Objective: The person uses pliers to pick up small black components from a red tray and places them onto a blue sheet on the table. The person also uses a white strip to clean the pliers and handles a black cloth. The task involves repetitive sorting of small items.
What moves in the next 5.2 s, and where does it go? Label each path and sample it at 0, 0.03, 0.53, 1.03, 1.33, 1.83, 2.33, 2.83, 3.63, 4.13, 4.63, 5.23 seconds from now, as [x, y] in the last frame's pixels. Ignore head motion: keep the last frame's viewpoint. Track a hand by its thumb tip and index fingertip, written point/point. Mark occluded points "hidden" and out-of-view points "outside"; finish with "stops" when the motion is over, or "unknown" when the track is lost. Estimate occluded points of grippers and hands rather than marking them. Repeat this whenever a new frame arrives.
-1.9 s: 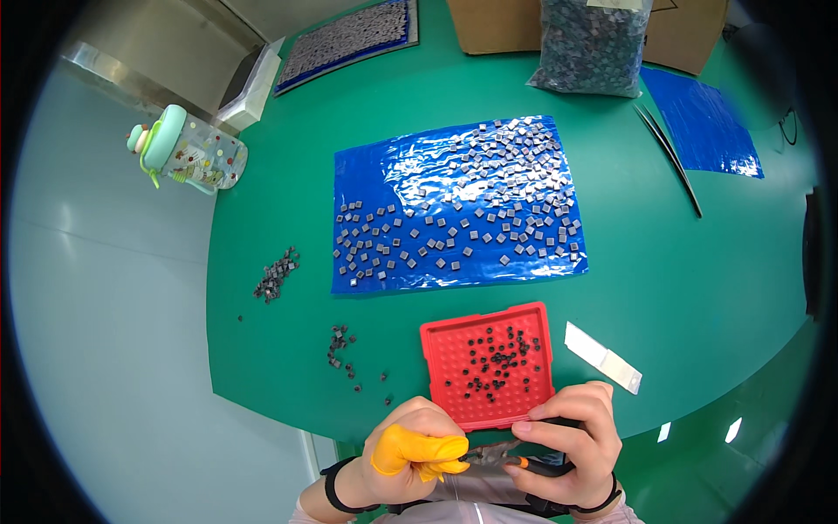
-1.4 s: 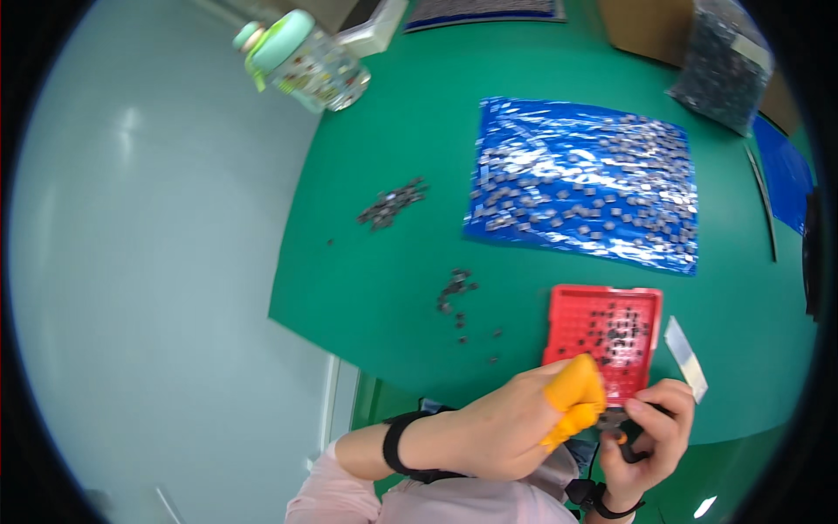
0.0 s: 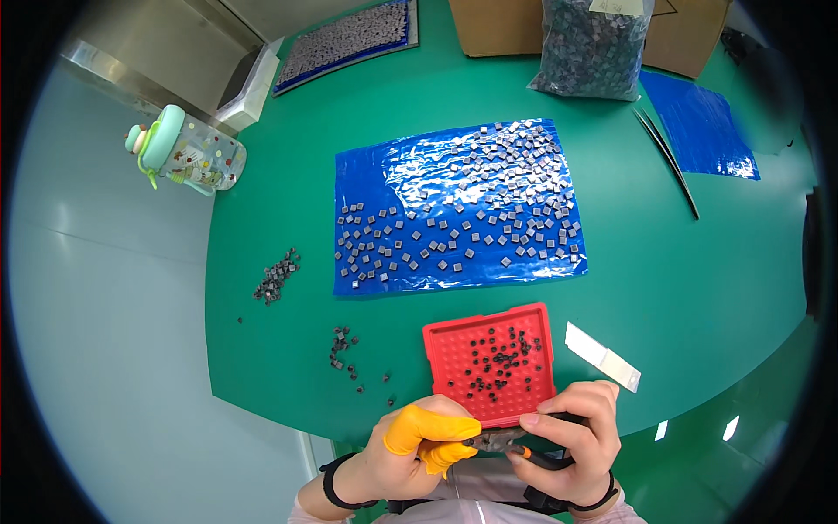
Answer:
black and orange pliers: [522, 443] [523, 442] [523, 443] [536, 430] [526, 412] [567, 411] [681, 318] stops
metal blade with taped handle: [602, 356] [602, 356] [602, 356] [602, 356] [602, 356] [602, 356] [602, 356] [602, 338] [551, 447] stops
small dark square component: [471, 443] [472, 442] [470, 444] [448, 440] [458, 433] [453, 412] [474, 447] [481, 465] [502, 463] stops
left hand: [470, 445]/[466, 426] [468, 444]/[466, 426] [462, 448]/[459, 426] [446, 436]/[446, 419] [457, 430]/[456, 412] [438, 414]/[443, 392] [469, 447]/[472, 423] [475, 466]/[479, 443] [497, 462]/[498, 445] [497, 462]/[497, 444] [477, 453]/[488, 441] [491, 454]/[494, 441]
right hand: [514, 450]/[528, 421] [514, 451]/[528, 422] [511, 452]/[527, 423] [524, 440]/[544, 406] [523, 430]/[537, 394] [558, 425]/[583, 389] [627, 381]/[660, 342] [624, 366]/[624, 344] [541, 446]/[561, 434] stops

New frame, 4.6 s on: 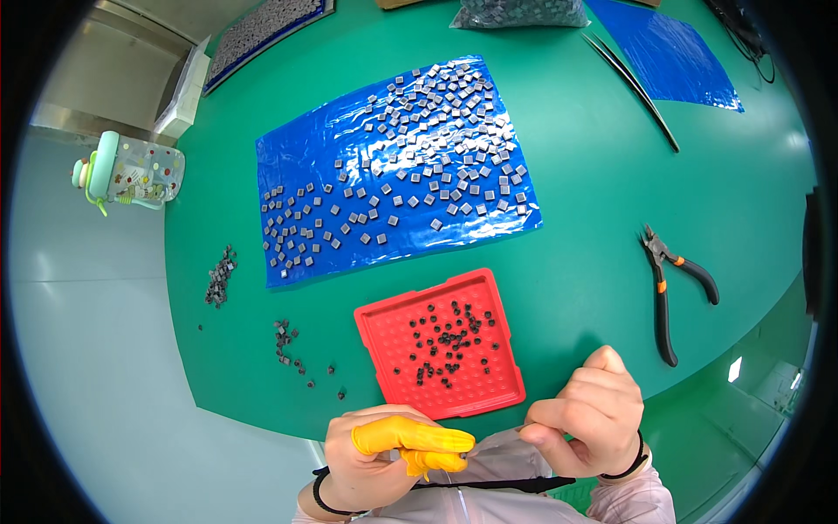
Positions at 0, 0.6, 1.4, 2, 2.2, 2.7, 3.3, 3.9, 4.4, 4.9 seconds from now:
metal blade with taped handle: [517, 430] [523, 431] [520, 433] [526, 430] [524, 431] [530, 418] [526, 382] [523, 387] [513, 419] [561, 393]
small dark square component: [463, 455] [468, 453] [466, 450] [468, 457] [459, 453] [439, 458] [258, 287] [280, 275] hidden hidden
left hand: [443, 444]/[450, 432] [457, 446]/[457, 432] [461, 446]/[454, 429] [457, 443]/[456, 432] [451, 440]/[451, 431] [439, 445]/[432, 434] [251, 296]/[242, 279] [262, 291]/[262, 267] [418, 454]/[379, 432] [417, 419]/[417, 411]
right hand: [510, 432]/[534, 419] [512, 429]/[536, 416] [511, 429]/[536, 415] [516, 432]/[542, 420] [518, 431]/[544, 421] [521, 414]/[544, 404] [542, 376]/[548, 380] [536, 379]/[541, 382] [523, 404]/[535, 407] [561, 378]/[574, 382]

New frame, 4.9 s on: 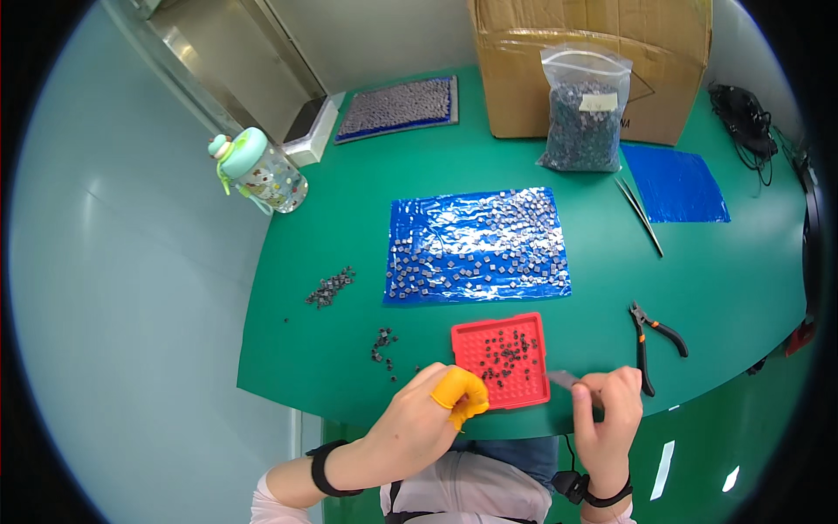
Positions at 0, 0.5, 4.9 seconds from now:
metal blade with taped handle: [575, 384] [587, 356] [590, 363]
left hand: [472, 411]/[480, 396] [484, 415]/[490, 395] outside
right hand: [573, 389]/[582, 391] [590, 378]/[606, 352] unknown

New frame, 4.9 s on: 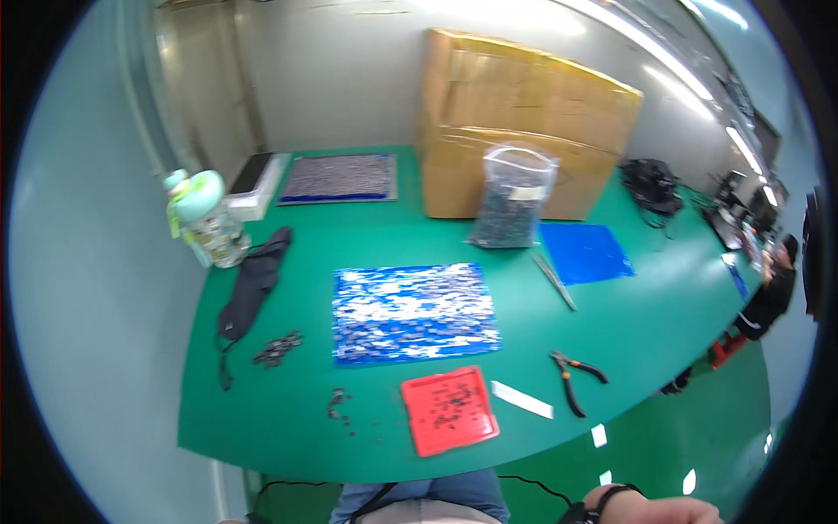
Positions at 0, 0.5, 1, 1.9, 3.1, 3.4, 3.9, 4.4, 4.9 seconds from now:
black and orange pliers: [571, 369] [571, 369] [571, 369] [581, 376] [475, 473] [475, 472] [482, 470] [478, 475] [474, 476]
small dark square component: hidden [323, 414] [320, 417] [419, 466] [435, 471] stops
left hand: outside [308, 433]/[311, 414] [315, 426]/[311, 416] [411, 473]/[409, 457] [422, 476]/[415, 454] [426, 478]/[418, 454] [434, 473]/[426, 447] [435, 471]/[433, 456] [430, 475]/[431, 463]

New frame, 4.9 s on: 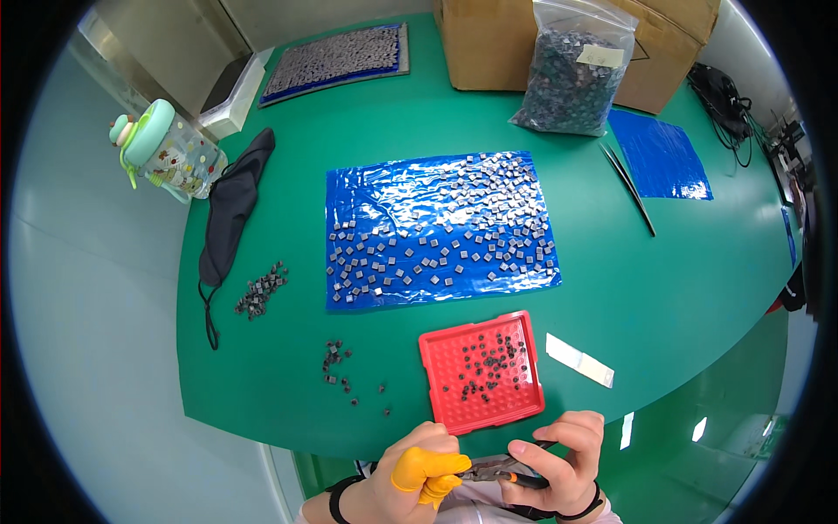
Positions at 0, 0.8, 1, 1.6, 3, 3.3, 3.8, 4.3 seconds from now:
black and orange pliers: [512, 469] [530, 463] [524, 470] [525, 474] [545, 414] [536, 404] [534, 416] [630, 346]
left hand: [455, 478]/[460, 461] [484, 485]/[477, 448] [467, 473]/[475, 460] [463, 478]/[463, 474] [458, 483]/[459, 452] [459, 479]/[465, 449] [453, 434]/[460, 414] [436, 421]/[432, 410]
right hand: [494, 478]/[512, 450] [504, 473]/[526, 442] [501, 480]/[520, 449] [499, 485]/[523, 455] [532, 432]/[552, 393] [533, 427]/[544, 384] [533, 436]/[543, 394] [620, 370]/[643, 331]

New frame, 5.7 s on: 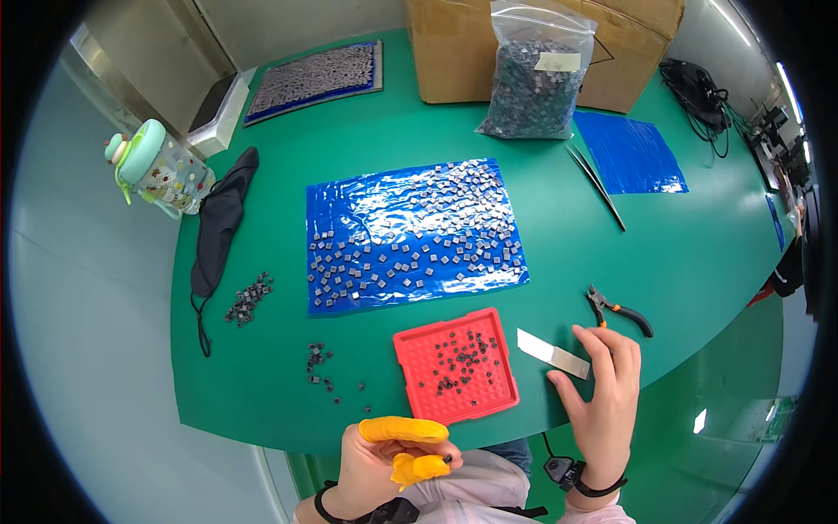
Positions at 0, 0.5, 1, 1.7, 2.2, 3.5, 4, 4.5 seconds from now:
metal blade with taped handle: [553, 354] [568, 338] [500, 462] [500, 467] [495, 473] [504, 454] [515, 450] [495, 447]
small dark square component: [448, 458] [450, 469] [444, 473] [449, 480] [440, 488] [444, 466] [454, 464] [448, 456]
left hand: [438, 468]/[438, 433] [439, 481]/[428, 413] [439, 478]/[422, 423] [443, 484]/[422, 434] [430, 473]/[427, 472] [421, 452]/[424, 447] [455, 463]/[450, 447] [447, 445]/[424, 438]
right hand: [561, 376]/[582, 335] [575, 361]/[581, 341] [500, 458]/[526, 448] [500, 460]/[519, 457] [494, 472]/[509, 471] [502, 455]/[504, 457] [498, 461]/[477, 442] [483, 457]/[466, 435]

